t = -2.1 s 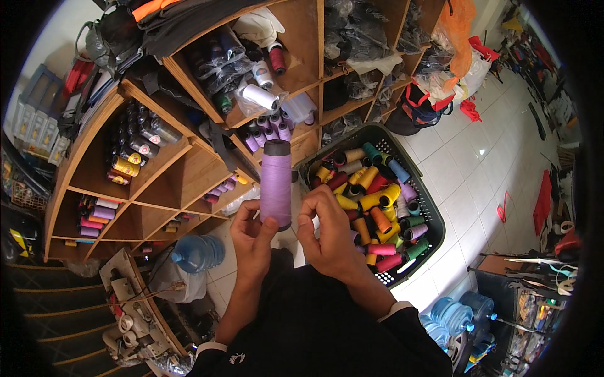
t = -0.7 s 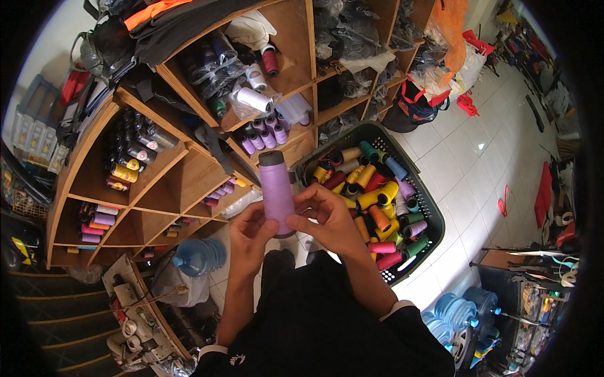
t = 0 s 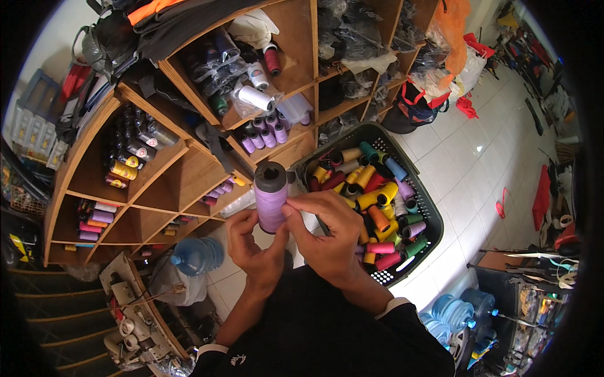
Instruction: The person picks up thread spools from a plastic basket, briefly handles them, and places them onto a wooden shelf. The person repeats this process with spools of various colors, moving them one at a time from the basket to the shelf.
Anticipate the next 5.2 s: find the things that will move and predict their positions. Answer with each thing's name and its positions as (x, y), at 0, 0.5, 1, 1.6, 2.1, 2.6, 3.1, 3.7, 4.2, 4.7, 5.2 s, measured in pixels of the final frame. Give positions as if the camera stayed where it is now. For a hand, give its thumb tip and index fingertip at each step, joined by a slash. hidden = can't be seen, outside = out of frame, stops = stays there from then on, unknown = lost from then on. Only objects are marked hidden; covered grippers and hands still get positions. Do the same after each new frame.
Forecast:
lavender thread spool: (271, 196) (261, 190) (239, 192) (129, 271) (113, 322) (101, 316) (78, 288) (71, 247) (72, 249) (70, 254) (70, 255)
left hand: (285, 222)/(257, 215) (266, 219)/(257, 201) (254, 222)/(248, 200) (172, 271)/(160, 262) (140, 317)/(131, 313) (122, 312)/(113, 309) (91, 282)/(87, 281) (80, 246)/(75, 245) (82, 248)/(78, 248) (81, 254)/(79, 255) (81, 255)/(81, 256)
right hand: (291, 209)/(294, 201) (297, 202)/(299, 191) (273, 226)/(267, 193) (179, 264)/(172, 258) (140, 311)/(133, 303) (122, 309)/(116, 302) (96, 285)/(87, 276) (83, 248)/(80, 237) (81, 248)/(80, 239) (79, 256)/(79, 246) (81, 257)/(81, 248)

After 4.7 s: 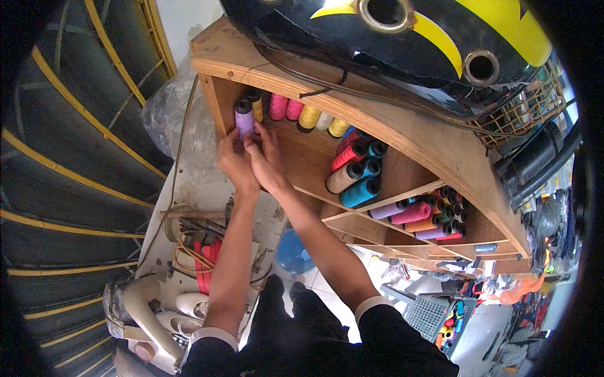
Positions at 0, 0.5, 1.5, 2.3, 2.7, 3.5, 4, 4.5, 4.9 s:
yellow thread spool with label: (446, 315) (446, 315) (446, 315) (446, 315) (446, 315) (446, 315) (444, 315) (440, 312) (457, 327)
left hand: (247, 138)/(239, 131) (247, 142)/(242, 140) (244, 169)/(243, 170) (321, 292)/(317, 294) (303, 308)/(299, 308) (389, 299)/(383, 299) (325, 345)/(319, 347) (342, 342)/(335, 343) (436, 319)/(431, 317)
right hand: (246, 139)/(255, 123) (244, 143)/(255, 128) (265, 187)/(263, 167) (337, 352)/(335, 353) (320, 363)/(317, 363) (431, 335)/(434, 335) (437, 311)/(438, 318) (441, 310)/(435, 312) (455, 334)/(453, 324)

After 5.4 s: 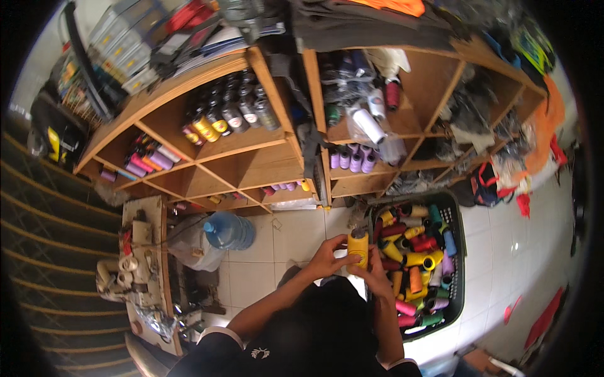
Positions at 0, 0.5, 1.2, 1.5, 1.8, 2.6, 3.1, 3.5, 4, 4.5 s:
yellow thread spool with label: (358, 249) (323, 253) (291, 252) (230, 260) (185, 258) (154, 210) (132, 213) (125, 216) (133, 211) (146, 203)
left hand: (358, 257)/(358, 240) (328, 260)/(324, 245) (293, 260)/(291, 247) (239, 267)/(236, 254) (194, 267)/(191, 255) (161, 230)/(161, 213) (141, 227)/(136, 212) (133, 227)/(129, 214) (142, 223)/(140, 211) (155, 217)/(153, 201)
right hand: (351, 268)/(360, 249) (322, 270)/(330, 249) (290, 268)/(294, 240) (237, 272)/(236, 251) (193, 271)/(190, 251) (160, 222)/(162, 202) (136, 223)/(138, 206) (127, 223)/(130, 206) (136, 222)/(142, 201) (150, 214)/(157, 195)

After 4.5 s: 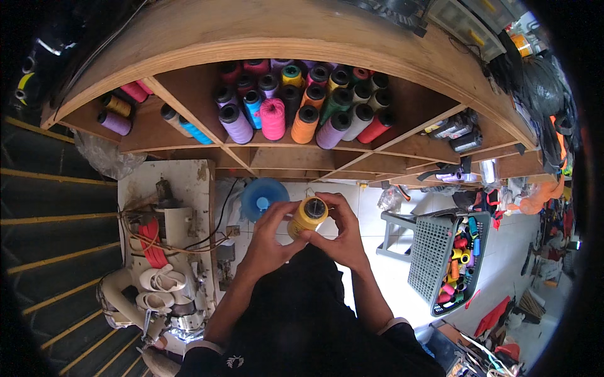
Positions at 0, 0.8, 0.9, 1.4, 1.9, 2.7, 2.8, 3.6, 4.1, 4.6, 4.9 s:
yellow thread spool with label: (308, 218) (276, 213) (271, 213) (269, 206) (284, 210) (284, 200) (294, 195) (313, 177) (269, 150) hidden hidden
pale green thread spool: hidden hidden hidden hidden hidden hidden hidden hidden (380, 63) (416, 175) (410, 185)
left hand: (309, 236)/(300, 205) (288, 230)/(245, 190) (284, 231)/(239, 190) (281, 219)/(235, 179) (287, 232)/(239, 204) (286, 216)/(259, 194) (297, 210)/(272, 187) (316, 192)/(293, 169) (279, 171)/(215, 150) (299, 42)/(285, 25) (297, 33)/(291, 19)
right hand: (304, 235)/(317, 197) (365, 149)/(368, 138) (359, 126)/(361, 114) (311, 183)/(312, 154) (336, 31)/(333, 14) (329, 29)/(326, 11) (327, 28)/(324, 10) (353, 16)/outside (376, 61)/(401, 49) (421, 205)/(442, 195) (417, 214)/(437, 202)

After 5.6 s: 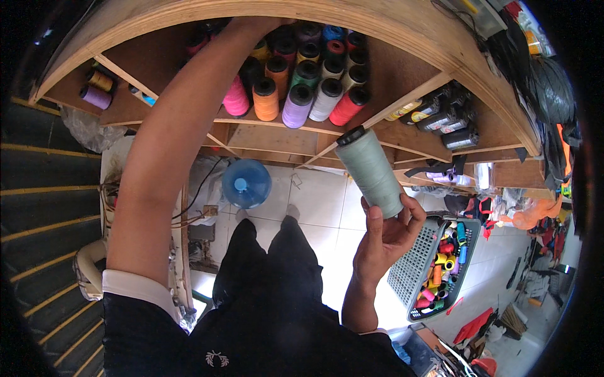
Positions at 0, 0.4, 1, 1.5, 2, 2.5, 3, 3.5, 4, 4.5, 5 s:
pale green thread spool: (370, 173) (366, 169) (366, 167) (365, 167) (375, 172) (297, 187) (231, 182) (154, 165) (125, 106) (128, 70) (127, 70)
left hand: (290, 8)/outside (289, 8)/outside (288, 9)/outside (287, 9)/outside (280, 8)/outside (292, 213)/(279, 181) (238, 209)/(221, 187) (154, 185)/(138, 168) (120, 120)/(108, 111) (120, 92)/(112, 84) (124, 90)/(115, 84)
right hand: (374, 208)/(405, 194) (370, 203)/(401, 189) (369, 203)/(400, 188) (368, 204)/(401, 188) (379, 203)/(416, 189) (294, 206)/(311, 170) (243, 200)/(246, 170) (154, 187)/(151, 159) (116, 133)/(123, 101) (118, 95)/(128, 66) (118, 92)/(127, 69)

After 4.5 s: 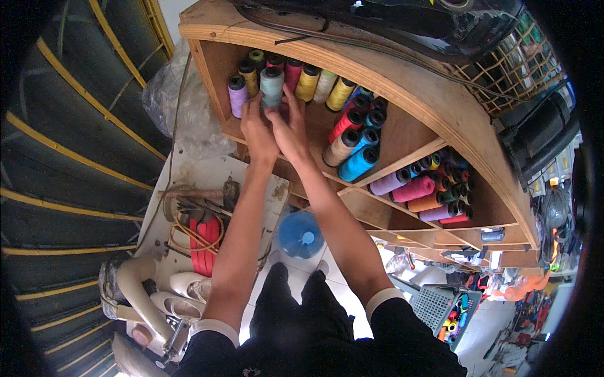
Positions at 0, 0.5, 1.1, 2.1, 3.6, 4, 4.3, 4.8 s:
pale green thread spool: (272, 88) (268, 86) (264, 84) (247, 85) hidden hidden hidden hidden
left hand: (271, 111)/(262, 94) (275, 112)/(261, 95) (273, 115)/(269, 113) (313, 277)/(322, 270) (387, 293)/(384, 288) (395, 315)/(390, 313) (387, 323)/(382, 321) (336, 329)/(329, 328)
right hand: (266, 113)/(286, 86) (266, 109)/(281, 89) (266, 106)/(270, 105) (351, 311)/(357, 307) (417, 347)/(426, 342) (430, 337)/(428, 337) (430, 336)/(429, 336) (428, 340)/(430, 340)

